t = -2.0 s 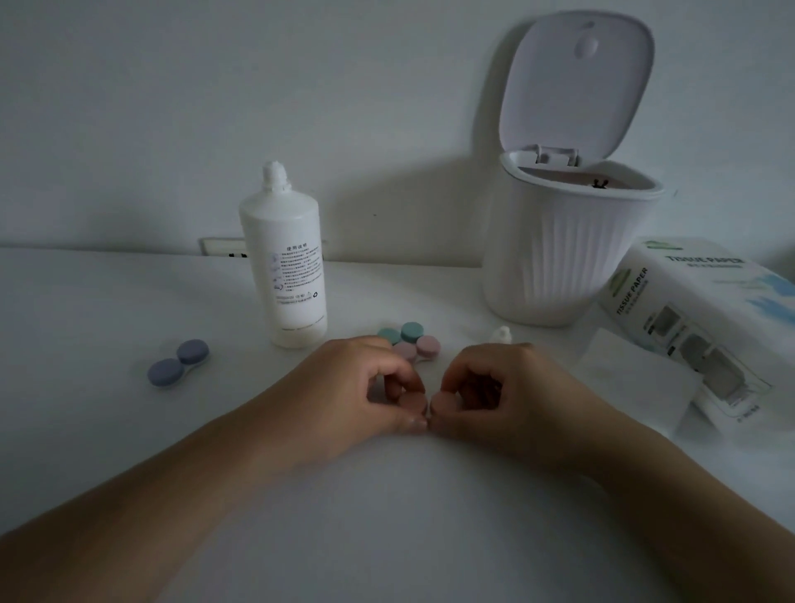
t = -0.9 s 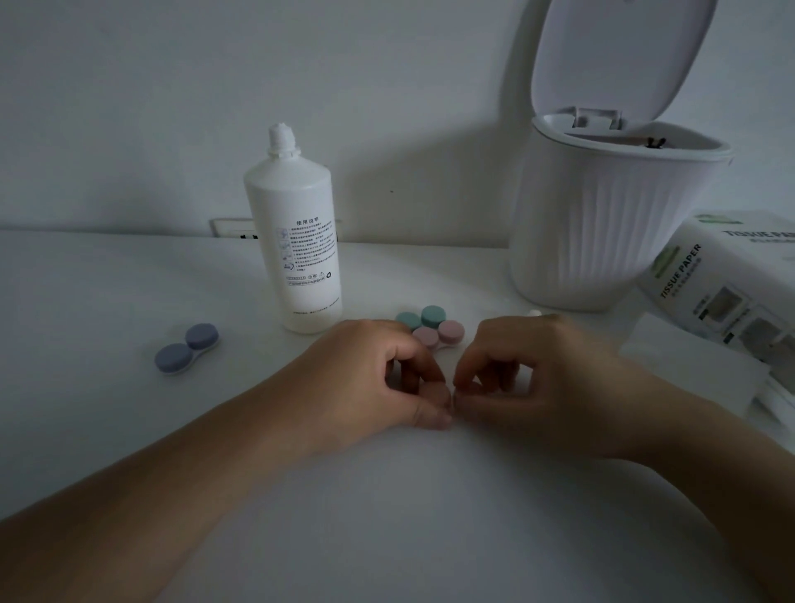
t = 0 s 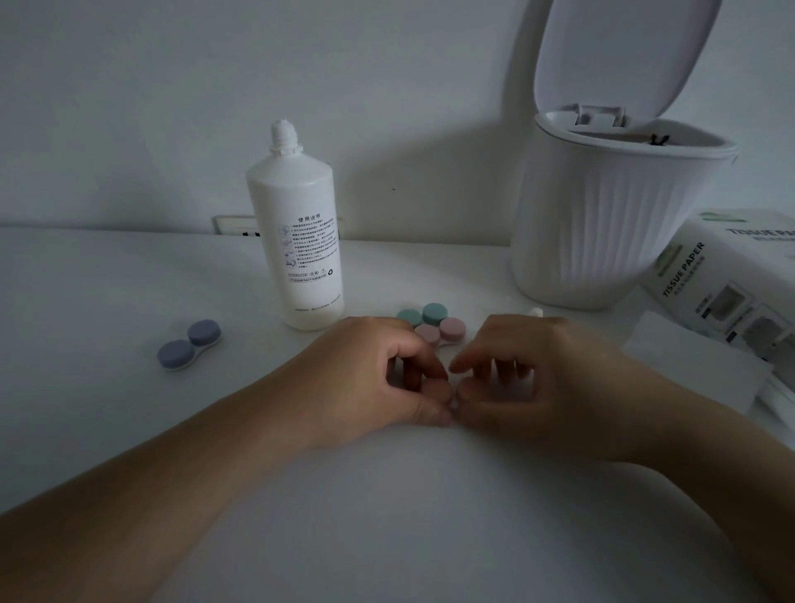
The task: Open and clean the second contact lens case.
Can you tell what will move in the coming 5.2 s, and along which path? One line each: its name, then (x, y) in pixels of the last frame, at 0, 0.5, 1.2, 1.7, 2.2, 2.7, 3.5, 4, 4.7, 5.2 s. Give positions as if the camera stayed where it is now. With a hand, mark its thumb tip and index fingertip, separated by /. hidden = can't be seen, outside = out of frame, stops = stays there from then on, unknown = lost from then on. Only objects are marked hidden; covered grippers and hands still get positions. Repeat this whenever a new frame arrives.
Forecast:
coral pink lens case cap: (472, 390) (504, 353) hidden hidden hidden hidden hidden hidden hidden hidden
coral pink lens case cap: (436, 390) (435, 390) (438, 390) (435, 389) (436, 393) (437, 394) (436, 390) (395, 336) (364, 367) hidden
left hand: (457, 420)/(450, 383) (452, 421)/(445, 387) (450, 421)/(454, 387) (450, 409)/(446, 391) (442, 405)/(454, 372) (457, 434)/(454, 373) (451, 415)/(441, 393) (407, 352)/(408, 332) (394, 390)/(404, 341) (452, 431)/(447, 377)
right hand: (462, 404)/(452, 381) (499, 357)/(504, 347) (472, 412)/(464, 387) (462, 415)/(478, 398) (468, 410)/(467, 392) (468, 413)/(467, 394) (468, 415)/(467, 394) (470, 414)/(470, 395) (470, 413)/(470, 394) (472, 406)/(467, 384)

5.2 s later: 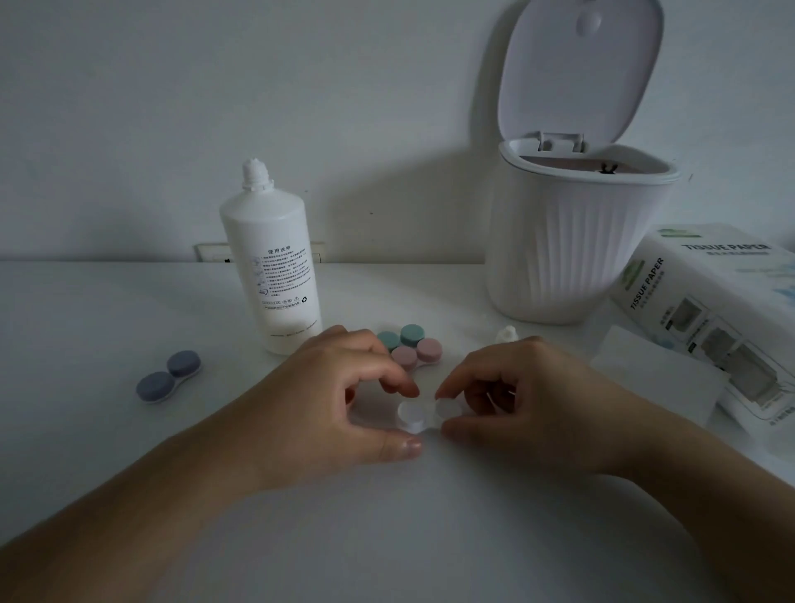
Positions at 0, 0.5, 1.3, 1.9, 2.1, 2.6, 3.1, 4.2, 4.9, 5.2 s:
white contact lens case base: (429, 414) (428, 405) (424, 398) (429, 367) (446, 324) (527, 140) (551, 134) hidden (570, 130) (603, 88)
folded white tissue: (658, 374) (658, 374) (658, 374) (665, 360) (707, 375) (773, 353) outside outside outside outside
left hand: (426, 453)/(422, 399) (424, 431)/(418, 393) (412, 421)/(409, 392) (419, 385)/(417, 364) (443, 339)/(428, 324) (524, 152)/(501, 151) (549, 123)/(546, 129) (563, 87)/(571, 120) (558, 115)/(555, 116) (594, 107)/(574, 93)
right hand: (447, 427)/(442, 405) (455, 411)/(440, 374) (581, 379)/(580, 392) (580, 371)/(573, 373) (582, 359)/(579, 365) (594, 353)/(592, 360) (591, 354)/(596, 367) (587, 357)/(590, 370) (587, 359)/(592, 372) (604, 348)/(604, 359)

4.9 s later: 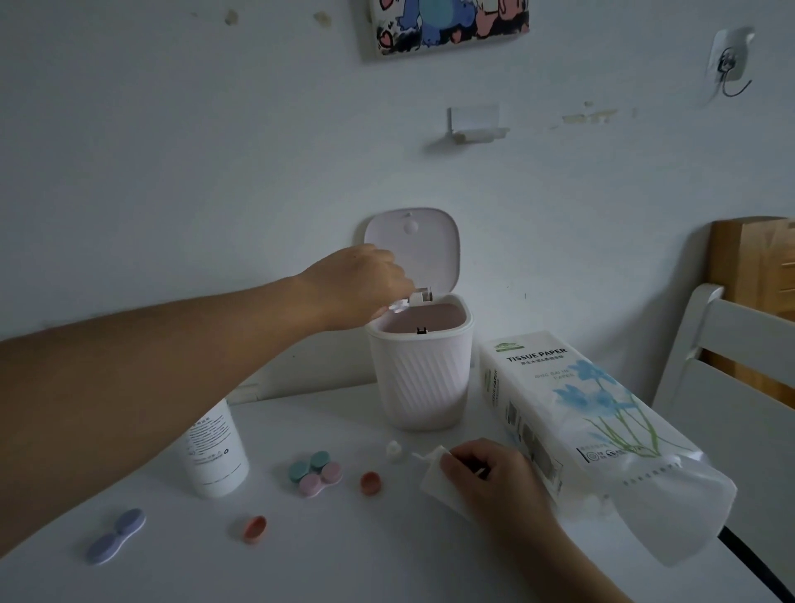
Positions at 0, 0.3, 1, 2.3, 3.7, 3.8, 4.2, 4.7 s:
white contact lens case base: (397, 306) (386, 302) (306, 439) (294, 463) (293, 467) (300, 462) (296, 452) (296, 466)
folded white tissue: (443, 480) (446, 473) (309, 417) (286, 534) (288, 450) (278, 464) (285, 492) (291, 492)
left hand: (389, 297)/(384, 300) (383, 313)/(372, 305) (310, 451)/(304, 432) (297, 467)/(303, 442) (296, 459)/(311, 424) (299, 463)/(311, 422) (300, 469)/(305, 435) (308, 481)/(293, 466)
right hand: (444, 461)/(444, 473) (451, 452)/(448, 462) (339, 385)/(330, 393) (299, 479)/(315, 496) (347, 405)/(329, 409) (331, 420)/(315, 423) (316, 439)/(310, 457) (316, 443)/(317, 470)

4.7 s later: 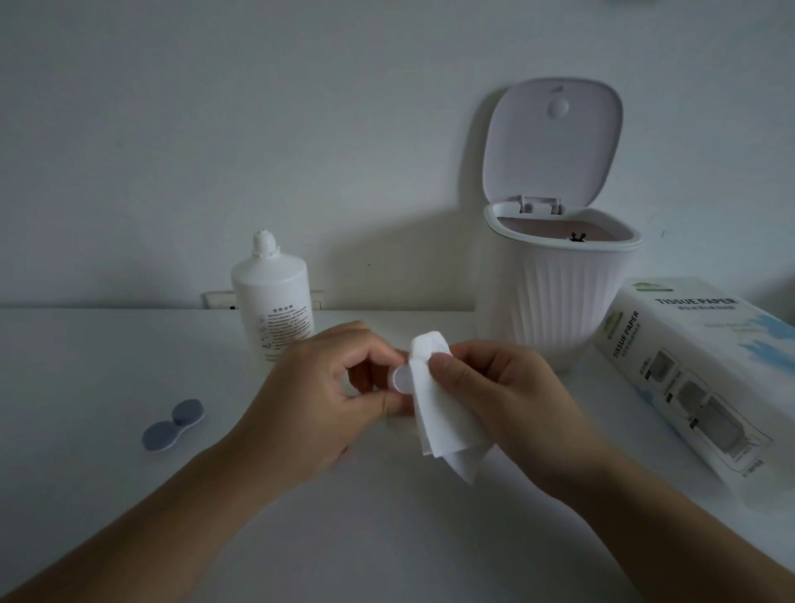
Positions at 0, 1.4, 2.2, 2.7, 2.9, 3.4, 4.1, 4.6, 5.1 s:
white contact lens case base: (407, 379) (420, 368) (435, 373) (430, 381) (430, 380) (435, 376) (423, 387) (416, 395) (415, 400)
folded white tissue: (446, 408) (634, 432) stops
white lens solution bottle: (276, 311) (276, 311) (276, 311) (276, 311) (274, 321) (308, 313) (318, 339) (323, 345) (323, 345)
left hand: (419, 401)/(407, 379) (410, 378)/(414, 371) (380, 331)/(378, 311) (288, 327)/(237, 265) (301, 344)/(275, 295) (330, 355)/(298, 283) (303, 366)/(313, 302) (296, 363)/(322, 306) (285, 358)/(320, 305)
right hand: (431, 356)/(426, 389) (566, 406)/(555, 374) (446, 383)/(446, 378) (442, 385)/(437, 367) (439, 375)/(427, 377) (442, 381)/(438, 381) (435, 401)/(419, 383) (425, 405)/(416, 392) (422, 410)/(414, 400)

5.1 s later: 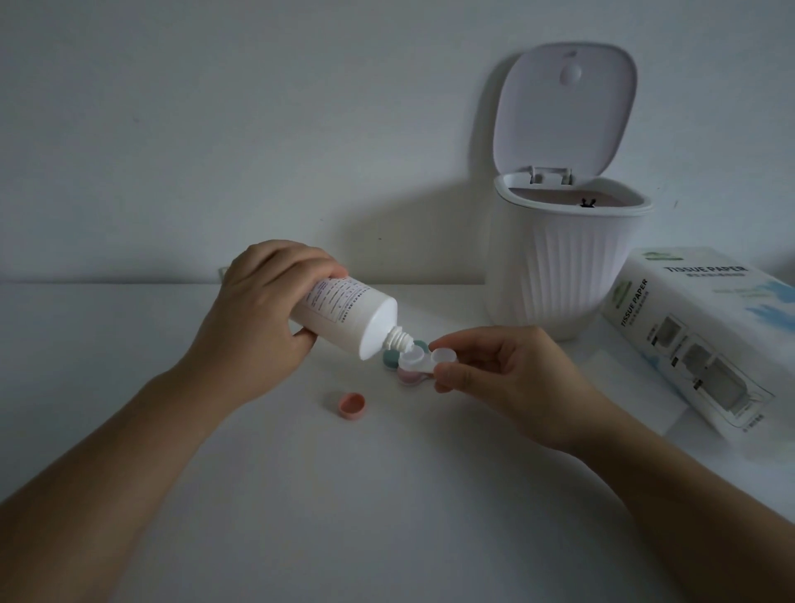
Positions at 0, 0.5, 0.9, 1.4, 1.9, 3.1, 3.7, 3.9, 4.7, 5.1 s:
white contact lens case base: (427, 359) (425, 360) (426, 360) (425, 362) (425, 359) (428, 354) (432, 342) (432, 351) (454, 433) (447, 442)
white lens solution bottle: (339, 310) (340, 309) (338, 306) (339, 306) (340, 304) (341, 300) (328, 290) (327, 286) (323, 290) (314, 291)
left hand: (302, 325)/(335, 274) (300, 323)/(333, 274) (294, 314)/(329, 269) (293, 310)/(329, 269) (294, 309)/(329, 267) (295, 313)/(329, 262) (317, 324)/(316, 260) (323, 332)/(318, 256) (346, 335)/(323, 267) (344, 333)/(320, 266)
right hand: (435, 369)/(427, 358) (435, 371)/(425, 360) (433, 369)/(423, 354) (432, 370)/(425, 360) (432, 368)/(421, 354) (437, 360)/(426, 351) (452, 349)/(431, 336) (445, 353)/(432, 337) (470, 435)/(448, 407) (462, 442)/(438, 412)

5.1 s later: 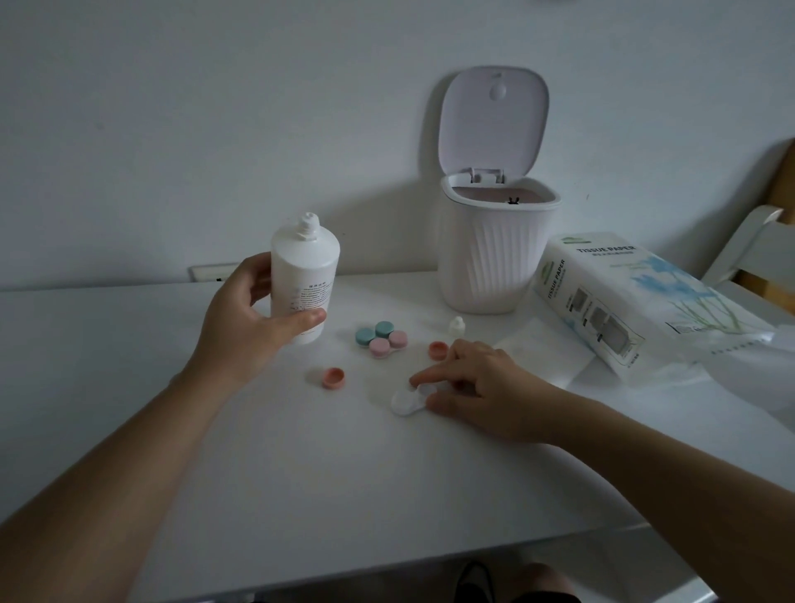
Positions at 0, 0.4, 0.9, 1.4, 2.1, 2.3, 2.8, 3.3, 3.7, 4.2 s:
white contact lens case base: (415, 399) (413, 399) (396, 391) (399, 358) (404, 336) (401, 342) stops
white lens solution bottle: (303, 281) (300, 278) (304, 282) (313, 288) (318, 304) (320, 309) (319, 308) (318, 307) stops
left hand: (323, 317)/(299, 261) (320, 314)/(295, 262) (322, 315)/(297, 263) (330, 325)/(302, 265) (303, 329)/(310, 274) (302, 329)/(315, 278) (291, 321)/(317, 277) (290, 317)/(315, 277) stops
right hand: (426, 398)/(406, 377) (430, 404)/(443, 401) (388, 415)/(400, 383) (406, 368)/(405, 358) (413, 344)/(410, 334) (411, 351)/(407, 341) stops

